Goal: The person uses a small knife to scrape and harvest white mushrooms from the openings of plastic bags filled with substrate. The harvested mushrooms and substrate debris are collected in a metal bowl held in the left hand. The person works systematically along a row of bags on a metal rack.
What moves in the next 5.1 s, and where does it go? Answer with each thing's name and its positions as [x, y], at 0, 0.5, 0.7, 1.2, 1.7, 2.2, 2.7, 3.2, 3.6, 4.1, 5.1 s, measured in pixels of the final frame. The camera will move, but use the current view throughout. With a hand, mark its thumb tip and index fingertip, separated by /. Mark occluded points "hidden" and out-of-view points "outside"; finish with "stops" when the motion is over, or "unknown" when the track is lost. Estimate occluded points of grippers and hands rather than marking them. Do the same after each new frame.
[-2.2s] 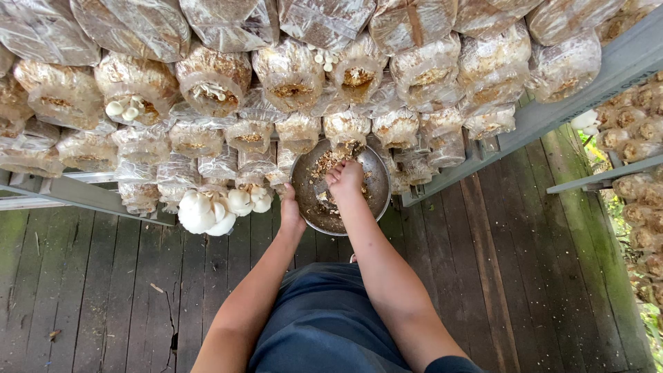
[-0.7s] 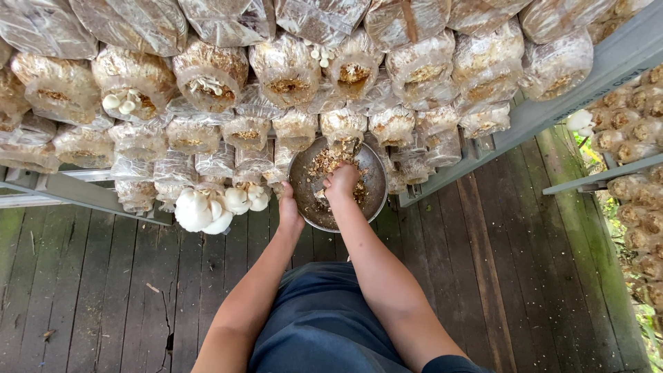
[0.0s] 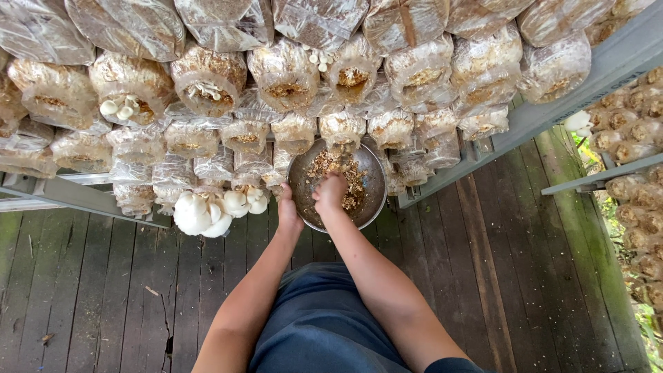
small metal spoon: [337, 169] [335, 167] [345, 162] [343, 159] [334, 166] [340, 163] [355, 158] [343, 161] [344, 162] [338, 170] [345, 158]
right hand: [330, 176]/[330, 174] [333, 173]/[334, 174] [335, 171]/[336, 169] [331, 170]/[333, 167] [333, 172]/[335, 169] [332, 174]/[332, 172] [344, 170]/[343, 170] [333, 170]/[333, 170] [333, 170]/[335, 170] [329, 178]/[331, 178] [340, 168]/[338, 165]

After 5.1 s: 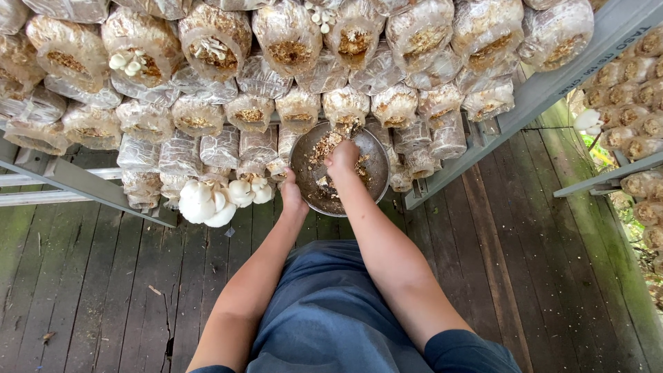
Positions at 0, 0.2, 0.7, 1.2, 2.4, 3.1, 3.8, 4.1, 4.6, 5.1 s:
small metal spoon: [350, 136] [354, 138] [353, 138] [354, 138] [336, 144] [357, 140] [358, 135] [350, 142] [360, 137] [355, 140]
right hand: [345, 146]/[342, 143] [349, 149]/[346, 146] [348, 148]/[345, 146] [349, 147]/[343, 146] [333, 155]/[325, 155] [354, 150]/[346, 152] [353, 147]/[349, 146] [343, 151]/[336, 154] [356, 143]/[348, 148] [352, 148]/[342, 151]

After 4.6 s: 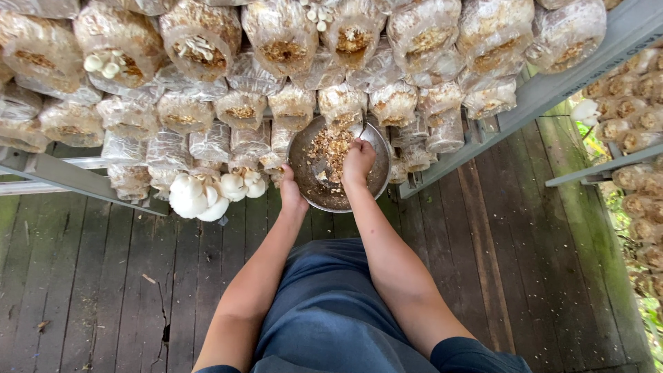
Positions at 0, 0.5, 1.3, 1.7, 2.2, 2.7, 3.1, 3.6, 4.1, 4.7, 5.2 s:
small metal spoon: [360, 134] [355, 136] [343, 139] [356, 135] [337, 140] [329, 140] [347, 134] [356, 131] [356, 128] [359, 130] [362, 133]
right hand: [356, 140]/[348, 145] [352, 145]/[342, 148] [344, 148]/[335, 147] [349, 143]/[342, 143] [336, 148]/[326, 152] [337, 147]/[328, 149] [340, 143]/[333, 153] [365, 143]/[364, 149] [369, 133]/[367, 141] [369, 137]/[367, 147] [368, 143]/[371, 148]

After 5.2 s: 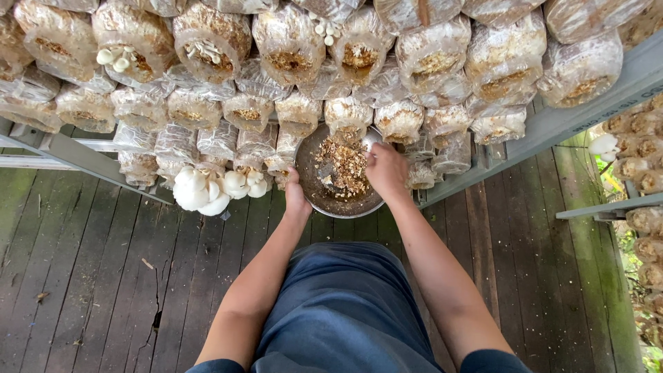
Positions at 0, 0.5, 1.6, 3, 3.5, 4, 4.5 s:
small metal spoon: [362, 146] [349, 139] [351, 139] [351, 144] [348, 141] [355, 149] [353, 150]
right hand: [366, 156]/[369, 161] [353, 145]/[357, 148] [356, 149]/[360, 152] [360, 153]/[363, 155] [356, 150]/[360, 154] [366, 155]/[367, 158] [358, 161]/[362, 170]

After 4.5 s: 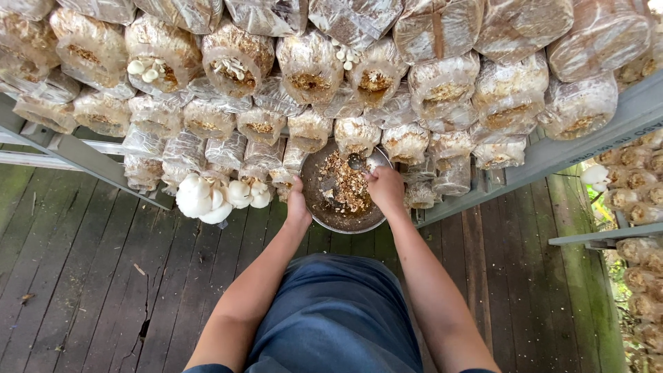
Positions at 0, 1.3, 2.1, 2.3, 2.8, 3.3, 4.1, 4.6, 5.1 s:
right hand: [365, 178]/[369, 188] [370, 181]/[372, 194] [369, 181]/[369, 189] [362, 173]/[357, 184] [367, 161]/[371, 166] [364, 164]/[366, 171] [372, 168]/[370, 176] stops

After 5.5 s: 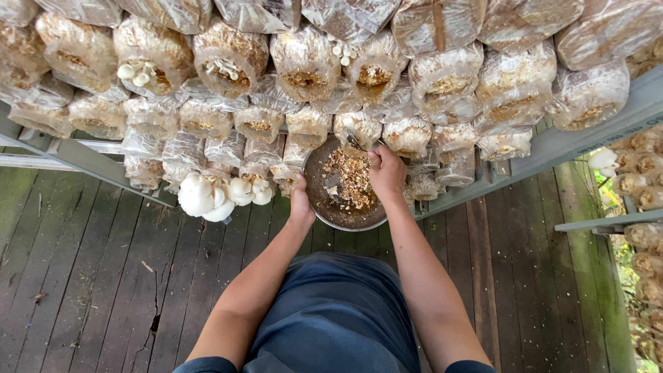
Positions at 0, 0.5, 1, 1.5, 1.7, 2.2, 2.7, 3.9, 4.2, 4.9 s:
right hand: [370, 151]/[372, 159] [363, 159]/[356, 167] [370, 164]/[366, 168] [364, 161]/[355, 168] [365, 160]/[357, 165] [364, 164]/[355, 171] stops

